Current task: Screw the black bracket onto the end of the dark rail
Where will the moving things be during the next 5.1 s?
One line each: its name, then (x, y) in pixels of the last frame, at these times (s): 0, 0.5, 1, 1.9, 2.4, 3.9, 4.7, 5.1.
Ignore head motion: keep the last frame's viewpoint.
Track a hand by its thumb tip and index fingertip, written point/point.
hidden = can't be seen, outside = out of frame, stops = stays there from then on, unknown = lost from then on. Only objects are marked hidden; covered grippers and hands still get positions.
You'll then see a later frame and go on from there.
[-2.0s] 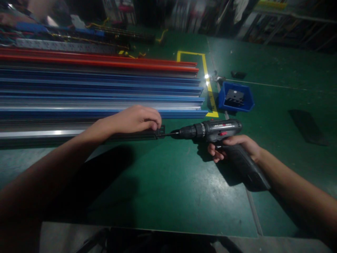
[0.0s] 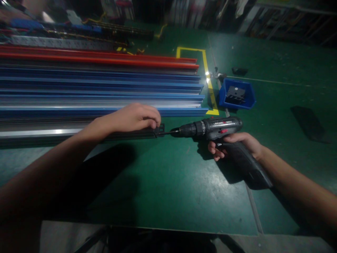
right hand: (227, 139)/(213, 145) (226, 138)/(213, 145) (227, 139)/(213, 145) (227, 139)/(213, 145) (227, 140)/(212, 145) (226, 147)/(215, 146) stops

